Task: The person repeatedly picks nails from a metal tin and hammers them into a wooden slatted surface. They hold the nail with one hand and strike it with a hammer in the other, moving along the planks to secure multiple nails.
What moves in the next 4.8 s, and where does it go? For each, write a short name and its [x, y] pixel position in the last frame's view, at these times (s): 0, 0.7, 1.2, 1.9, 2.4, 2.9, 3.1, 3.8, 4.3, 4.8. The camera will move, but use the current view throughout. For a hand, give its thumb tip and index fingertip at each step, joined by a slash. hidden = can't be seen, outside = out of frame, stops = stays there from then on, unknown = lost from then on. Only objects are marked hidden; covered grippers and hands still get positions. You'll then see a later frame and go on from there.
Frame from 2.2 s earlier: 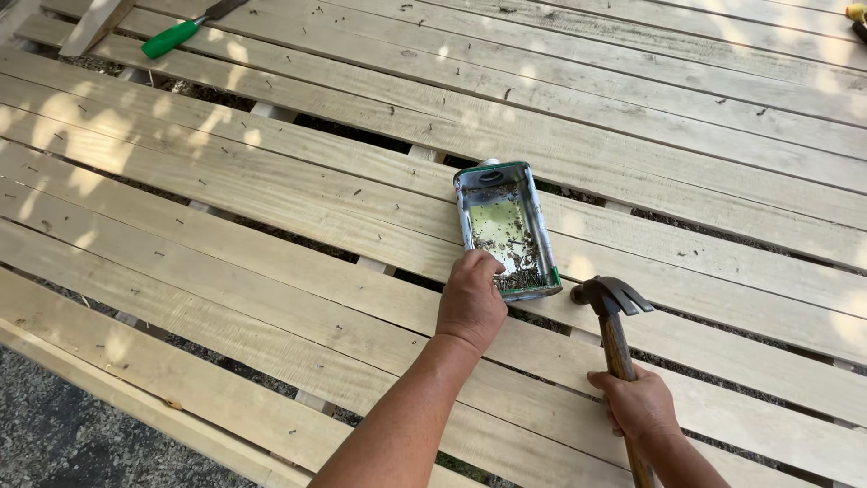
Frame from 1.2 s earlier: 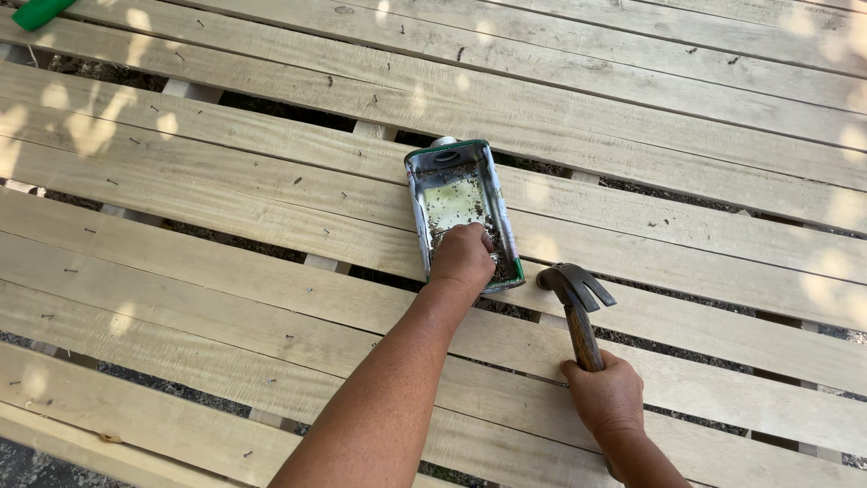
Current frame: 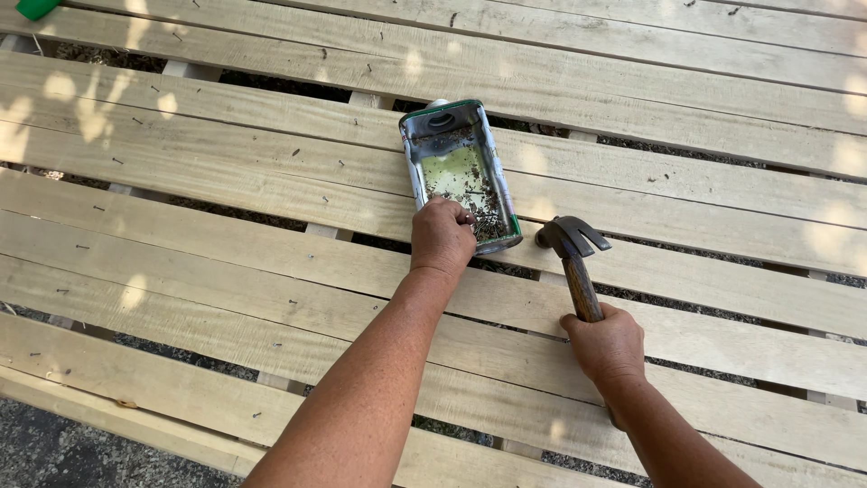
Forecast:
claw hammer with wooden handle: [581, 289] [580, 316] [619, 450] [617, 449] [600, 439] [600, 436] [595, 435] [582, 408] [603, 437] [611, 453]
small nail: hidden [527, 318] [514, 396] [518, 396] [509, 394] [505, 391] [502, 393] [513, 389] stops
left hand: [467, 226]/[468, 224] [520, 318]/[523, 314] [520, 401]/[519, 402] [523, 402]/[521, 406] [514, 399]/[515, 400] [510, 396]/[507, 398] [509, 396]/[507, 399] [473, 383]/[479, 383] [470, 379]/[478, 383] [471, 374]/[479, 378]
right hand: [563, 321]/[571, 329] [555, 342]/[571, 356] outside [613, 485]/[623, 485] [600, 478]/[614, 480] [592, 471]/[605, 475] [593, 471]/[604, 477] [582, 449]/[598, 459] [582, 472]/[605, 478] [580, 469]/[594, 460]

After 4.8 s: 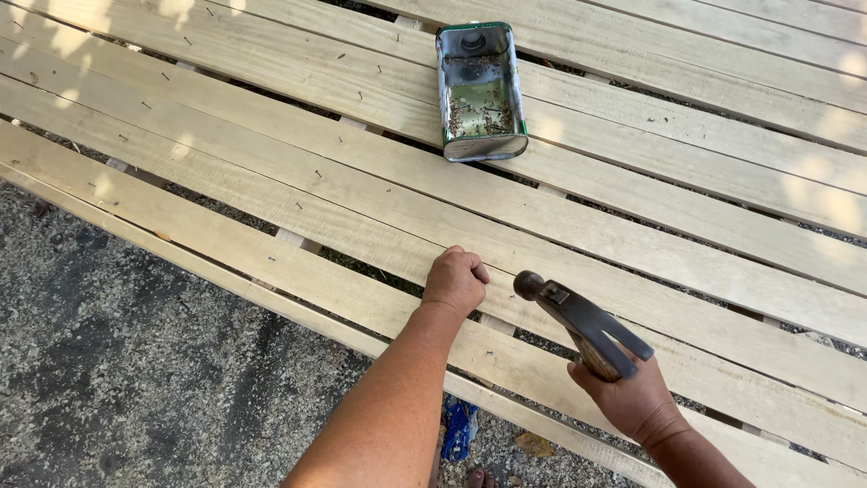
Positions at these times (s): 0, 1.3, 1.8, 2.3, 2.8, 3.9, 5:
claw hammer with wooden handle: [596, 352] [575, 345] [567, 334] [540, 258] [574, 164] [576, 183] [580, 181]
left hand: [477, 282]/[483, 284] [477, 283]/[483, 284] [476, 287]/[484, 287] [480, 264]/[488, 266] [486, 123]/[499, 108] [504, 128]/[509, 126] [504, 130]/[495, 135]
right hand: [566, 362]/[580, 362] [571, 368]/[578, 381] [561, 361]/[569, 373] [519, 283]/[533, 297] [542, 188]/[555, 201] [556, 203]/[564, 216] [559, 201]/[567, 216]

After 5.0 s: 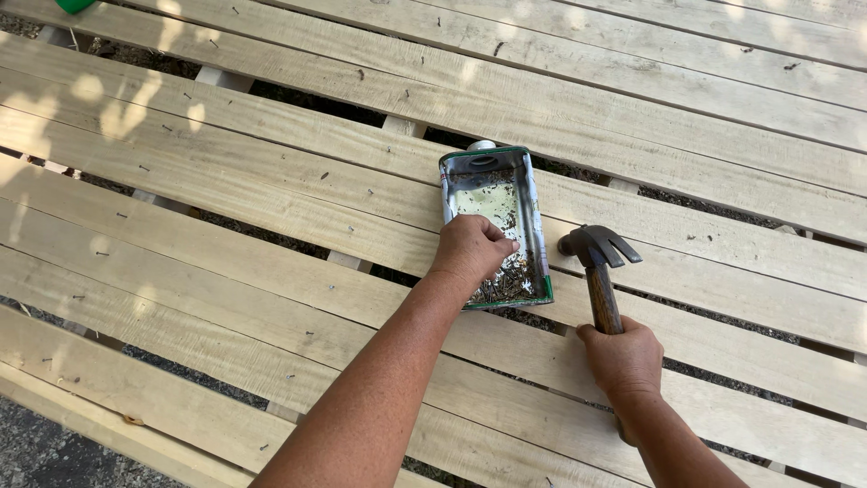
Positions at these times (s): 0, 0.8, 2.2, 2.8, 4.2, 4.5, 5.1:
claw hammer with wooden handle: [603, 301] [599, 302] [599, 305] [602, 302] [645, 460] [643, 467] [644, 474]
left hand: [513, 246]/[501, 251] [521, 271]/[517, 265] [504, 271]/[504, 265] [512, 258]/[522, 250] [562, 410]/[561, 410] stops
right hand: [580, 327]/[589, 339] [579, 328]/[587, 343] [579, 329]/[587, 344] [582, 328]/[591, 339] outside outside outside

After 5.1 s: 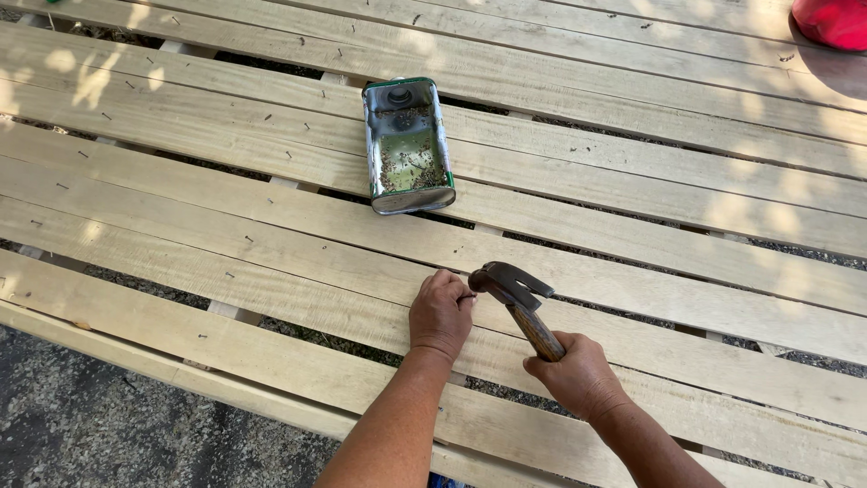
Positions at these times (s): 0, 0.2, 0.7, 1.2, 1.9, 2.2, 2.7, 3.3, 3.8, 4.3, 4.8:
claw hammer with wooden handle: [536, 333] [537, 335] [539, 318] [530, 332] [545, 324] [536, 338] [543, 330] [515, 278] [511, 242] stops
left hand: [473, 298]/[469, 299] [473, 298]/[468, 302] [449, 293]/[453, 294] [449, 299]/[455, 298] [448, 295]/[453, 295] [449, 297]/[454, 297] [448, 295]/[454, 295] [439, 240]/[441, 238] [437, 201]/[411, 173] [432, 178]/[435, 179] [435, 171]/[431, 173]
right hand: [526, 363]/[538, 372] [532, 363]/[540, 364] [520, 341]/[536, 356] [535, 364]/[541, 367] [532, 354]/[545, 366] [527, 369]/[538, 380] [518, 357]/[541, 369] [485, 304]/[505, 317] [484, 264]/[500, 276] [490, 260]/[500, 272] [493, 261]/[502, 272]

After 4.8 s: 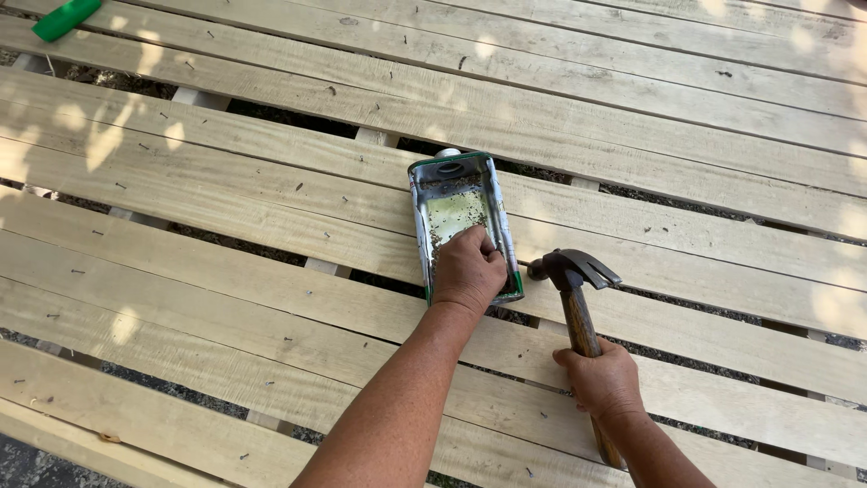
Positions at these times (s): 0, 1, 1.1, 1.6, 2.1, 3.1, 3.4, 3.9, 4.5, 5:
claw hammer with wooden handle: [581, 331] [580, 328] [582, 327] [626, 386] [623, 389] [626, 399] [612, 405] [624, 397] [608, 405] [604, 395]
small nail: hidden [476, 250] [487, 252] [543, 350] [549, 343] [551, 353] stops
left hand: [491, 252]/[487, 256] [492, 250]/[497, 246] [502, 248]/[506, 247] [543, 338]/[542, 336] [551, 336]/[549, 335] [552, 348]/[550, 345] [547, 349]/[542, 349] [533, 348]/[534, 344] [523, 348]/[525, 350] [523, 350]/[524, 350]
right hand: [555, 354]/[566, 367] [555, 353]/[568, 365] [556, 353]/[571, 366] [600, 417]/[623, 429] [602, 420]/[619, 429] [601, 427]/[616, 438] [600, 442]/[613, 452] [609, 427]/[618, 434] [600, 436]/[605, 442] [592, 432]/[601, 437]

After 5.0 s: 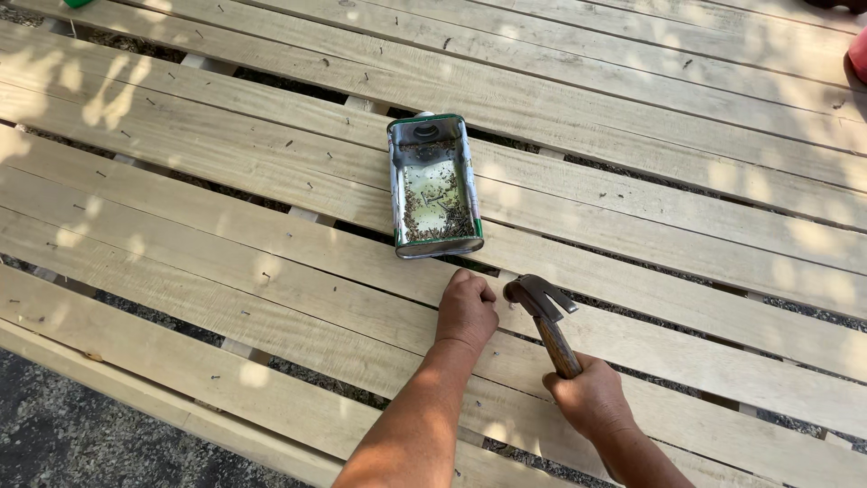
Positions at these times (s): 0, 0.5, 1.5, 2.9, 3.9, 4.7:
claw hammer with wooden handle: [558, 347] [566, 291] [564, 301] stops
left hand: [488, 307]/[488, 305] [457, 213]/[460, 196] [427, 190]/[431, 191] [443, 200]/[443, 201] [444, 239]/[449, 222] [490, 201]/[494, 200]
right hand: [545, 380]/[553, 386] [542, 309]/[552, 327] [548, 316]/[552, 339] stops

